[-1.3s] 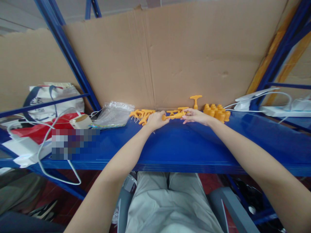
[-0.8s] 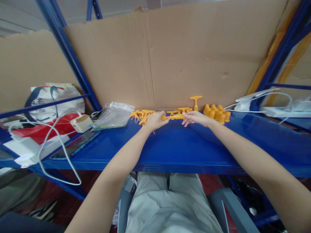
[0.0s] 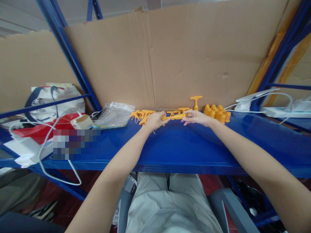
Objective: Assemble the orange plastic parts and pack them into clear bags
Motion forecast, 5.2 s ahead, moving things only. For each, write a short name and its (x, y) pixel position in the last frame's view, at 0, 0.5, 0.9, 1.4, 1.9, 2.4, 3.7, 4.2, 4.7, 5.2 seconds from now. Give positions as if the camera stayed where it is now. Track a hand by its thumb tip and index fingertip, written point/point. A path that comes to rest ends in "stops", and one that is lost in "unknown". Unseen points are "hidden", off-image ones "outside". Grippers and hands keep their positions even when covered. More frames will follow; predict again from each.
orange T-handle corkscrew: (168, 118) (168, 118) (168, 118) (168, 118) (168, 118) (168, 118) (167, 114) (178, 103) (167, 107) (167, 111)
orange plastic sleeve: (180, 116) (180, 116) (180, 117) (179, 117) (179, 117) (179, 117) (179, 114) (190, 104) (178, 111) (168, 117)
left hand: (168, 119)/(165, 117) (168, 119)/(165, 117) (168, 119)/(165, 117) (168, 119)/(165, 117) (168, 119)/(165, 116) (168, 119)/(165, 116) (167, 115)/(166, 109) (163, 124)/(163, 120) (163, 124)/(160, 124) (163, 124)/(160, 125)
right hand: (181, 119)/(180, 115) (183, 120)/(180, 114) (182, 119)/(181, 117) (180, 114)/(183, 121) (181, 119)/(179, 115) (180, 112)/(183, 121) (181, 113)/(181, 115) (185, 106)/(188, 101) (169, 112)/(168, 107) (166, 118)/(165, 112)

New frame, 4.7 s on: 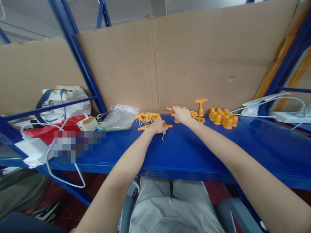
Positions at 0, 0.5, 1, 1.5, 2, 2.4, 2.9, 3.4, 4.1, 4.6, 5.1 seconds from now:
orange plastic sleeve: (183, 114) (172, 120) (172, 119) (172, 119) (172, 119) (172, 119) (172, 119) (172, 119) hidden hidden hidden
orange T-handle corkscrew: (166, 127) (165, 128) (166, 128) (167, 129) (169, 129) (170, 128) (172, 124) (172, 123) stops
orange plastic sleeve: hidden hidden hidden (213, 115) (211, 117) (210, 119) (201, 124) (192, 122) (187, 122) stops
left hand: (167, 127)/(164, 127) (168, 127)/(164, 128) (171, 126)/(164, 128) (169, 125)/(166, 124) (168, 124)/(168, 122) (166, 127)/(171, 126) (169, 126)/(170, 123) (169, 126)/(170, 122) stops
right hand: (173, 115)/(172, 110) (170, 121)/(170, 115) (198, 117)/(196, 115) (222, 116)/(218, 115) unknown

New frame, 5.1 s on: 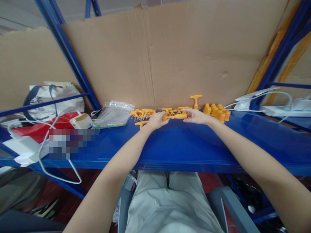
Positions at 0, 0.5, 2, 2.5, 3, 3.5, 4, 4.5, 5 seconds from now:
right hand: (182, 120)/(177, 111) (180, 115)/(181, 119) (178, 114)/(181, 113) (178, 110)/(182, 118) (178, 113)/(181, 115) (179, 112)/(180, 115) (178, 118)/(176, 114) (177, 118)/(176, 114) (179, 118)/(176, 112)

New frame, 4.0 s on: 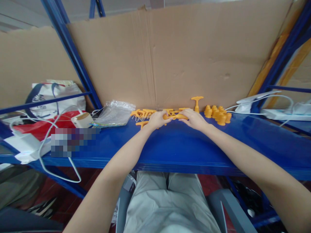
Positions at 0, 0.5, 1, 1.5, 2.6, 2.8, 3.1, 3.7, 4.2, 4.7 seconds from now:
orange T-handle corkscrew: (168, 116) (169, 116) (167, 115) (170, 107) (163, 111) stops
orange plastic sleeve: (181, 116) (182, 116) (182, 115) (183, 111) hidden hidden hidden (158, 115) (164, 115) (164, 115)
left hand: (172, 118)/(167, 117) (172, 117)/(168, 114) (170, 117)/(166, 113) (157, 116)/(159, 110) (155, 119)/(153, 117) (155, 119)/(154, 118) stops
right hand: (178, 119)/(177, 115) (178, 119)/(177, 115) (180, 120)/(177, 113) (182, 115)/(182, 108) (160, 116)/(164, 114) (159, 118)/(162, 115) (158, 116)/(160, 114) (160, 115)/(162, 114) (170, 117)/(165, 115) (167, 116)/(164, 116)

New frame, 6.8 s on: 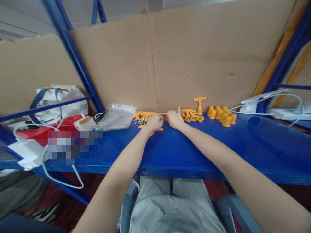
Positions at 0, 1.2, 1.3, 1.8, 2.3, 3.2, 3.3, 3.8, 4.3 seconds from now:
orange T-handle corkscrew: (156, 130) (156, 130) (156, 130) (154, 131) (158, 130) (167, 125) (168, 125) (172, 122) (172, 120)
orange plastic sleeve: hidden hidden hidden hidden (223, 123) (191, 122) (189, 122) (185, 121) (185, 118)
left hand: (160, 120)/(163, 121) (160, 123)/(166, 121) (160, 122)/(165, 122) (159, 130)/(162, 128) (154, 126)/(161, 123) (164, 127)/(165, 125) (165, 127)/(165, 125) (168, 124)/(171, 119) (169, 122)/(170, 118)
right hand: (170, 117)/(168, 115) (184, 124)/(178, 120) (184, 124)/(177, 120) (224, 110)/(224, 108) (217, 120)/(219, 119) (192, 126)/(188, 123) (190, 125)/(186, 122) (185, 123)/(181, 120) (184, 121)/(182, 113)

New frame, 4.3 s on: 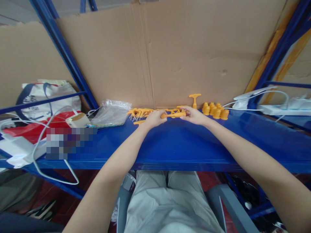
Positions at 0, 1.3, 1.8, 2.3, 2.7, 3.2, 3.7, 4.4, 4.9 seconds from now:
orange T-handle corkscrew: (167, 116) (166, 115) (166, 115) (165, 114) (166, 112) (166, 103) (168, 109) stops
orange plastic sleeve: (180, 115) (178, 114) (178, 114) (177, 114) (179, 111) (173, 107) (169, 115) stops
orange T-handle corkscrew: (139, 123) (139, 123) (139, 123) (139, 123) (139, 123) hidden hidden (142, 126) (147, 126)
left hand: (164, 119)/(166, 115) (168, 116)/(163, 116) (168, 116)/(164, 114) (168, 115)/(164, 115) (166, 112)/(163, 108) (151, 117)/(151, 117) (146, 121)/(149, 117) (144, 126)/(147, 122) (146, 122)/(148, 118)
right hand: (179, 118)/(177, 109) (179, 112)/(179, 115) (179, 109)/(182, 118) (179, 111)/(178, 114) (179, 111)/(180, 108) (171, 109)/(169, 104) (170, 116)/(165, 111) (202, 108)/(202, 104) (210, 111)/(210, 109)

